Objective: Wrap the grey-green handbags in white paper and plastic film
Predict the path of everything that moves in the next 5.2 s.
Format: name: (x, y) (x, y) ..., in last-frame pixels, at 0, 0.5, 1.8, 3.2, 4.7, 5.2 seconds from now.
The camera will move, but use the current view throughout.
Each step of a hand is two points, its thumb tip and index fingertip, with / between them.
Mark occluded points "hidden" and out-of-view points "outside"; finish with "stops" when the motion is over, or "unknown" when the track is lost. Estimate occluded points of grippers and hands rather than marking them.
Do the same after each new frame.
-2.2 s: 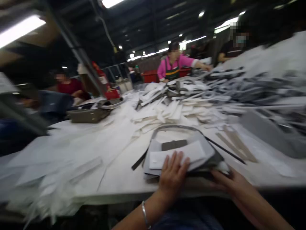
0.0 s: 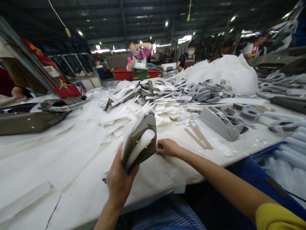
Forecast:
grey-green handbag with white padding: (139, 142) (148, 144) (145, 167) (141, 167) (142, 169) (136, 165)
translucent plastic film strip: (173, 167) (171, 179) (159, 140) (171, 169) (172, 170) (172, 172)
left hand: (134, 160)/(120, 144) (141, 162)/(132, 147) (159, 181)/(161, 167) (157, 178)/(159, 164) (163, 176)/(167, 163) (161, 173)/(165, 162)
right hand: (157, 153)/(158, 149) (156, 159)/(152, 148) (150, 140)/(155, 139) (173, 163)/(162, 163) (155, 152)/(151, 146) (153, 147)/(152, 148)

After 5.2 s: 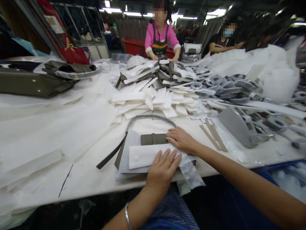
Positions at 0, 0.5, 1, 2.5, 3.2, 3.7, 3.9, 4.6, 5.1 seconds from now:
grey-green handbag with white padding: (151, 153) (154, 151) (156, 153) (159, 152) (158, 151) (154, 152) (154, 152) (158, 153) (159, 152)
translucent plastic film strip: (188, 169) (183, 161) (185, 174) (184, 174) (187, 174) (176, 150) (175, 150) (182, 153) (183, 153)
right hand: (168, 139)/(165, 139) (199, 169)/(189, 165) (192, 174)/(185, 170) (191, 187)/(183, 183) (201, 176)/(192, 177) (180, 154)/(182, 153) (178, 154)/(182, 153) (198, 148)/(196, 145) (256, 119)/(255, 128)

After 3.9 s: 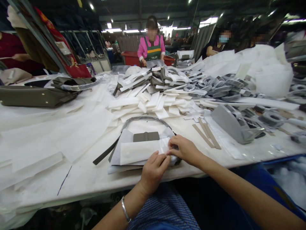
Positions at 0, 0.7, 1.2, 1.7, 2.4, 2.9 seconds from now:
translucent plastic film strip: (164, 147) (169, 149) (170, 149) (170, 149) (170, 149) (167, 149)
right hand: (168, 152)/(171, 150) (186, 144)/(184, 141) (243, 113)/(244, 122) (273, 115)/(273, 123) (272, 144)/(267, 143) (190, 166)/(189, 166)

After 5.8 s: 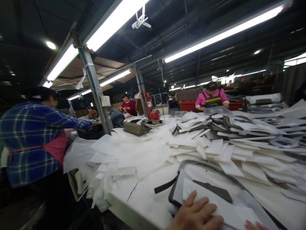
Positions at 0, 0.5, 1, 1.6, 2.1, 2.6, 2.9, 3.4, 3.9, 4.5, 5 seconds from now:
grey-green handbag with white padding: (218, 204) (220, 202) (221, 199) (211, 192) (211, 190) (207, 177) (207, 178) (206, 177) (211, 180) (227, 197) outside
translucent plastic film strip: (249, 217) (252, 207) (256, 207) (240, 192) (239, 185) (223, 165) (222, 166) (223, 165) (229, 170) (270, 203) hidden
translucent plastic film strip: hidden hidden hidden outside outside outside outside outside outside outside (202, 188)
left hand: outside/(221, 221) (206, 221)/(206, 212) (200, 224)/(202, 204) (189, 210)/(194, 198) (191, 207)/(191, 190) (189, 197)/(183, 179) (189, 198)/(183, 179) (189, 198)/(184, 180) (191, 198)/(188, 181) (199, 216)/(207, 206) outside

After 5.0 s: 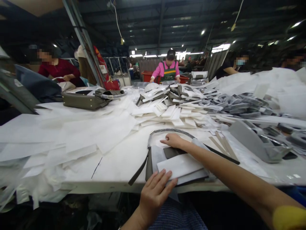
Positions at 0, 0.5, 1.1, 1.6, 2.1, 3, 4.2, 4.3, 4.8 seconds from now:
grey-green handbag with white padding: (181, 163) (176, 161) (175, 161) (180, 161) (179, 161) (179, 159) (180, 152) stops
translucent plastic film strip: hidden hidden hidden (201, 158) (200, 157) (198, 148) stops
translucent plastic film strip: (161, 142) (158, 135) (162, 147) (169, 176) (169, 187) (168, 173) (166, 172) stops
left hand: (168, 187)/(176, 180) (168, 185)/(175, 179) (167, 185)/(175, 178) (165, 185)/(165, 177) (164, 186)/(168, 175) (164, 180)/(171, 175) (165, 171)/(169, 162) (165, 171)/(169, 162) (160, 172)/(168, 161)
right hand: (161, 140)/(164, 140) (156, 131)/(157, 133) (161, 154)/(157, 153) (175, 182)/(165, 179) (177, 204)/(169, 189) (163, 150)/(158, 148) (180, 172)/(171, 167) (179, 172)/(170, 168) (176, 175)/(170, 174)

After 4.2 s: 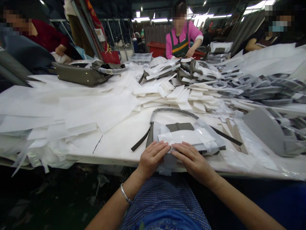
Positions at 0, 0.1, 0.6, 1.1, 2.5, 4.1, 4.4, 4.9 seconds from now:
translucent plastic film strip: (166, 157) (166, 157) (167, 156) (167, 155) (165, 151) (167, 144) stops
right hand: (182, 158)/(172, 152) (180, 158)/(171, 154) (177, 160)/(171, 159) (177, 161)/(172, 160) (172, 171)/(165, 168) (167, 141)/(171, 142) (196, 135)/(193, 131) (294, 123)/(296, 133)

